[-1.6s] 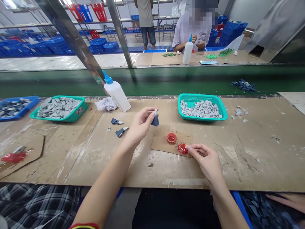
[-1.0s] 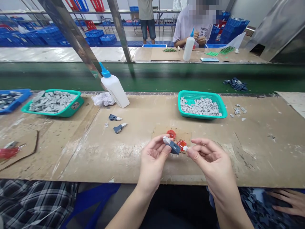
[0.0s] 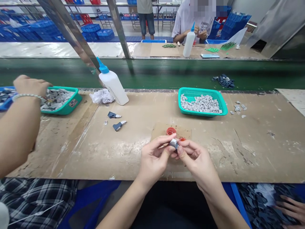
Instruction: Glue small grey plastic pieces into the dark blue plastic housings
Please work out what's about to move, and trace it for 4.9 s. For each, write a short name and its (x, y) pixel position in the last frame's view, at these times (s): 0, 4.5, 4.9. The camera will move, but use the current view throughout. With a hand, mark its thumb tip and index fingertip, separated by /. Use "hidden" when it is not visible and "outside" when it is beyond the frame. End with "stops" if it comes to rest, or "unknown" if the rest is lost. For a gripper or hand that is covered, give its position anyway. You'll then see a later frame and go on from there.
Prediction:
handful of dark blue housings: hidden (174, 74) (167, 87)
left hand: (174, 148)/(176, 137) (172, 77)/(172, 75) (169, 90)/(167, 87)

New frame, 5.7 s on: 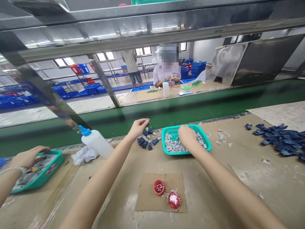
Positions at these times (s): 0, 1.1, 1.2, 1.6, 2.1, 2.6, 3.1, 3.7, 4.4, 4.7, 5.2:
dark blue housing with grey tip: hidden (121, 215) (121, 214) (132, 209) (136, 213) (153, 222) outside (142, 198) (106, 196) (96, 196) (96, 196)
dark blue housing with grey tip: hidden hidden hidden hidden hidden hidden hidden hidden hidden (147, 146) (140, 159)
small grey plastic piece: hidden (180, 204) (179, 204) (179, 203) (179, 203) (168, 220) (167, 228) hidden hidden hidden hidden
left hand: (150, 121)/(150, 120) (133, 209)/(130, 190) (133, 209)/(128, 190) (127, 207)/(137, 199) (135, 211)/(141, 200) (154, 222)/(152, 210) outside/(159, 221) (144, 203)/(145, 184) (122, 162)/(124, 152) (148, 150)/(149, 143) (140, 161)/(143, 152)
right hand: (182, 131)/(182, 132) (180, 203)/(184, 204) (179, 203)/(183, 203) (179, 203)/(182, 203) (178, 203)/(181, 202) (169, 220)/(173, 219) (164, 226)/(171, 220) (164, 165)/(165, 171) (185, 140)/(185, 143) (186, 138)/(185, 141) (195, 174)/(191, 173)

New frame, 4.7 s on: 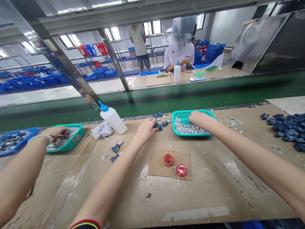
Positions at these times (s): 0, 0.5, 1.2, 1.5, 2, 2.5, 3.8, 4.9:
dark blue housing with grey tip: (156, 125) (150, 135) (145, 172) (147, 175) (164, 186) (166, 192) hidden (118, 151)
small grey plastic piece: hidden (202, 153) (184, 171) (185, 170) (180, 180) (180, 187) hidden hidden
small grey plastic piece: hidden hidden hidden hidden hidden hidden (193, 145) (184, 170)
left hand: (157, 128)/(158, 123) (151, 135)/(153, 129) (149, 174)/(149, 164) (152, 177)/(152, 167) (176, 183)/(174, 174) (175, 188)/(177, 184) (124, 146)/(125, 136) (151, 153)/(151, 146)
right hand: (194, 121)/(193, 124) (202, 149)/(198, 149) (183, 168)/(188, 172) (185, 168)/(190, 172) (180, 177)/(185, 181) (177, 181)/(183, 181) (192, 142)/(192, 144) (183, 169)/(187, 172)

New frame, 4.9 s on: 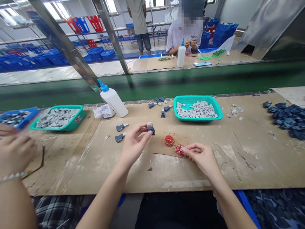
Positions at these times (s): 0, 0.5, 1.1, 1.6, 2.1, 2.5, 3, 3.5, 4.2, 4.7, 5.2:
dark blue housing with grey tip: (151, 128) (167, 149) (172, 157) (157, 139) (104, 132) (111, 132) (111, 132) (111, 132) (111, 132) (111, 132) hidden
dark blue housing with grey tip: hidden hidden hidden hidden hidden hidden (161, 115) (136, 143) (154, 154) (169, 154) (170, 155)
small grey plastic piece: (182, 149) (186, 149) (179, 158) hidden hidden hidden hidden hidden hidden hidden hidden
small grey plastic piece: hidden hidden hidden hidden hidden hidden (192, 144) (185, 148) (184, 147) (177, 156) hidden
left hand: (152, 132)/(152, 125) (170, 151)/(168, 146) (176, 158)/(176, 151) (160, 142)/(156, 131) (102, 142)/(105, 129) (146, 112)/(144, 109) (162, 115)/(161, 111) (136, 143)/(136, 134) (156, 155)/(154, 149) (175, 159)/(171, 150) (175, 159)/(172, 147)
right hand: (181, 148)/(184, 151) (188, 148)/(190, 152) (177, 155)/(184, 155) (175, 122)/(178, 126) (182, 105)/(182, 106) (187, 115)/(185, 115) (192, 143)/(193, 145) (184, 147)/(186, 150) (184, 147)/(187, 149) (177, 154)/(181, 157) (173, 155)/(178, 157)

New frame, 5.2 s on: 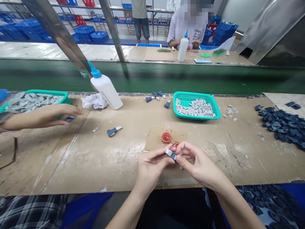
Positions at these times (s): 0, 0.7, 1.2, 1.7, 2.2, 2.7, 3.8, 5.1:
dark blue housing with grey tip: (172, 155) (113, 126) (113, 122) (113, 119) (113, 119) (113, 119) (113, 119) hidden
dark blue housing with grey tip: (149, 99) (149, 99) (149, 99) (147, 103) (146, 110) (156, 138) (173, 152) (93, 123)
small grey plastic piece: hidden hidden hidden (184, 145) (180, 146) (183, 146) (178, 154) hidden
left hand: (175, 159)/(172, 146) (119, 127)/(116, 121) (131, 107)/(135, 102) (147, 104)/(150, 102) (146, 113)/(149, 108) (155, 138)/(155, 132) (174, 154)/(173, 150) (98, 129)/(99, 121)
right hand: (173, 155)/(177, 156) (189, 105)/(190, 105) (192, 110)/(189, 109) (185, 144)/(185, 146) (181, 145)/(188, 146) (184, 144)/(196, 145) (176, 154)/(187, 151) (178, 104)/(176, 101)

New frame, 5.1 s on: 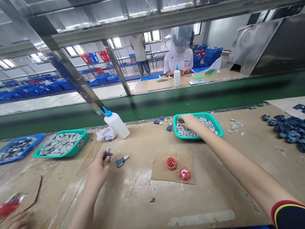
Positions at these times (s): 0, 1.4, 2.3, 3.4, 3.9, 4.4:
dark blue housing with grey tip: (107, 154) (116, 159) (116, 159) (116, 159) (116, 159) hidden
dark blue housing with grey tip: (157, 122) (151, 159) (178, 182) (174, 178) (171, 188) (176, 194)
small grey plastic piece: hidden (189, 173) (189, 180) (180, 176) (178, 183) (184, 189)
left hand: (111, 159)/(113, 152) (153, 160)/(152, 151) (184, 186)/(173, 180) (176, 185)/(173, 180) (175, 195)/(174, 193) (178, 200)/(176, 200)
right hand: (181, 125)/(179, 122) (189, 172)/(192, 174) (190, 180)/(194, 181) (178, 176)/(179, 173) (178, 185)/(176, 178) (180, 190)/(180, 177)

